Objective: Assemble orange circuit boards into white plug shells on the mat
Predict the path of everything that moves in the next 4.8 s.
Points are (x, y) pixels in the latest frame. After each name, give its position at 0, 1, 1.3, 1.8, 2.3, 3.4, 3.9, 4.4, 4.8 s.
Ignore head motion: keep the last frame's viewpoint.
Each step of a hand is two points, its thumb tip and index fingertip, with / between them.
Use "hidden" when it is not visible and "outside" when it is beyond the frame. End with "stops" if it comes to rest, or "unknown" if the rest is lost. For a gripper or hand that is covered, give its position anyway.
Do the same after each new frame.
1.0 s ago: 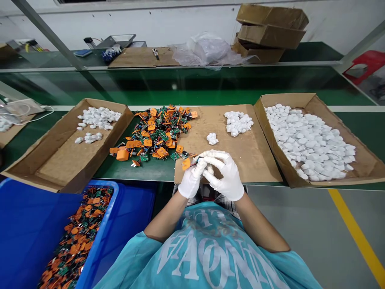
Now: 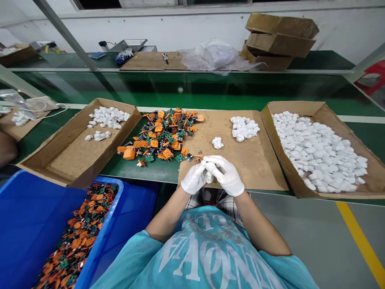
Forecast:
circuit board with orange plug cap: (200, 160) (193, 168) (154, 182) (128, 193) (152, 158) (202, 118) stops
orange plug shell: (129, 153) (129, 153) (129, 153) (145, 145) (166, 134) (215, 123) (213, 124) stops
left hand: (204, 160)/(206, 173) (195, 163)/(201, 169) (166, 177)/(165, 173) (138, 188)/(138, 181) (152, 156)/(157, 154) (211, 122)/(203, 123) (210, 123)/(202, 123) (207, 120)/(203, 122) (209, 121)/(205, 120)
right hand: (207, 166)/(201, 159) (198, 170)/(197, 158) (172, 161)/(165, 153) (125, 155)/(123, 158) (164, 133)/(165, 126) (218, 115)/(210, 117) (215, 120)/(210, 117) stops

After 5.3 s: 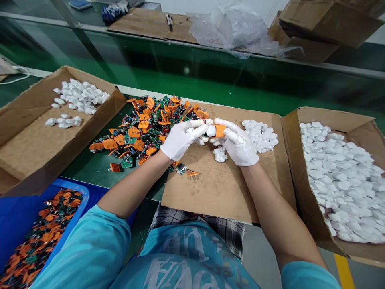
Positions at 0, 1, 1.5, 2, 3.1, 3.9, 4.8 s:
left hand: (213, 125)/(211, 123) (212, 128)/(209, 123) (209, 127)/(204, 126) stops

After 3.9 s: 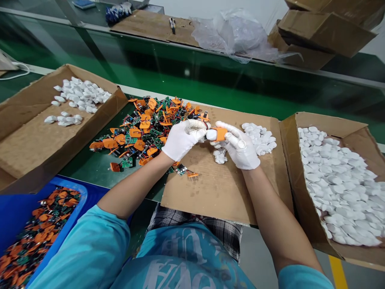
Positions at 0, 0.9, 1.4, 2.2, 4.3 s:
circuit board with orange plug cap: (207, 126) (205, 125) (202, 130) (191, 119) hidden
orange plug shell: (221, 134) (220, 135) (219, 136) (224, 128) (88, 157)
left hand: (212, 130)/(206, 130) (213, 132)/(207, 129) (215, 132)/(210, 127) (204, 116)/(200, 116) (219, 132)/(217, 144)
right hand: (225, 132)/(215, 123) (223, 131)/(211, 124) (222, 131)/(209, 126) (230, 126)/(225, 118) (207, 146)/(206, 137)

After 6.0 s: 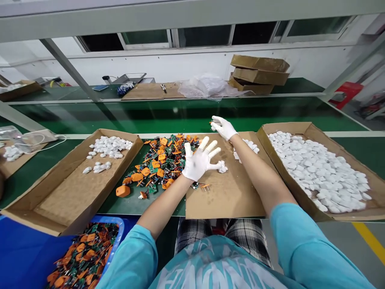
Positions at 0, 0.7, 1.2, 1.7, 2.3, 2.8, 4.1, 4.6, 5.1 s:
circuit board with orange plug cap: (213, 124) (217, 135) stops
circuit board with orange plug cap: (200, 186) (200, 186) (200, 186) (200, 186) (200, 186) (200, 186) (200, 186) (205, 191) (224, 198)
small clump of white pieces: (222, 167) (222, 167) (224, 164) (229, 173) (236, 171) hidden (230, 175) stops
left hand: (186, 141)/(210, 137) (219, 187)/(219, 176) (226, 174)/(225, 158) (235, 176)/(231, 169) (236, 174)/(235, 177) (244, 180)/(238, 171) (205, 177)/(203, 167) (202, 189)/(200, 182) (226, 202)/(219, 190)
right hand: (212, 125)/(211, 120) (226, 179)/(219, 168) (222, 170)/(219, 165) (247, 167)/(242, 164) (240, 171)/(234, 166) unknown

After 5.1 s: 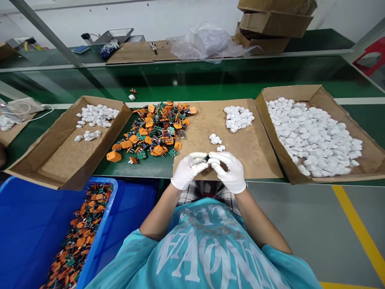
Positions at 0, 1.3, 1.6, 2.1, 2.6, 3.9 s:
circuit board with orange plug cap: (206, 160) (203, 164) (203, 163) (201, 161) (204, 175) (204, 157)
left hand: (208, 164)/(204, 155) (206, 168)/(204, 163) (205, 167)/(203, 157) (205, 163)/(204, 154) (204, 165)/(206, 169) (205, 156)/(206, 178)
right hand: (213, 161)/(208, 155) (205, 166)/(207, 158) (210, 167)/(208, 155) (206, 168)/(203, 159) (207, 168)/(202, 159) (209, 167)/(206, 162)

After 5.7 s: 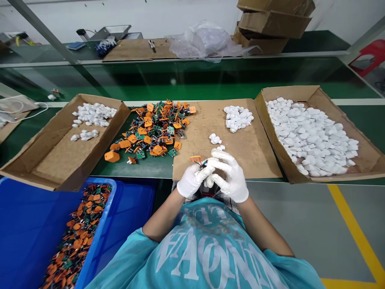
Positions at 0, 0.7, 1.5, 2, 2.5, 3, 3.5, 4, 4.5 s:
circuit board with orange plug cap: (199, 162) (209, 159) (197, 166) (197, 170) (203, 161) (205, 163) (201, 159) (198, 162) (198, 157)
left hand: (213, 167)/(211, 174) (210, 163)/(215, 178) (208, 167)/(214, 164) (212, 168)/(216, 165) (200, 164)/(210, 183) (204, 166)/(205, 186) (198, 161)/(201, 184) (204, 167)/(210, 182) (201, 161)/(207, 182)
right hand: (210, 174)/(209, 159) (208, 174)/(211, 166) (210, 170)/(213, 158) (210, 173)/(209, 162) (202, 179)/(201, 165) (206, 176)/(210, 171) (200, 177)/(197, 165) (206, 172)/(202, 167) (205, 171)/(201, 163)

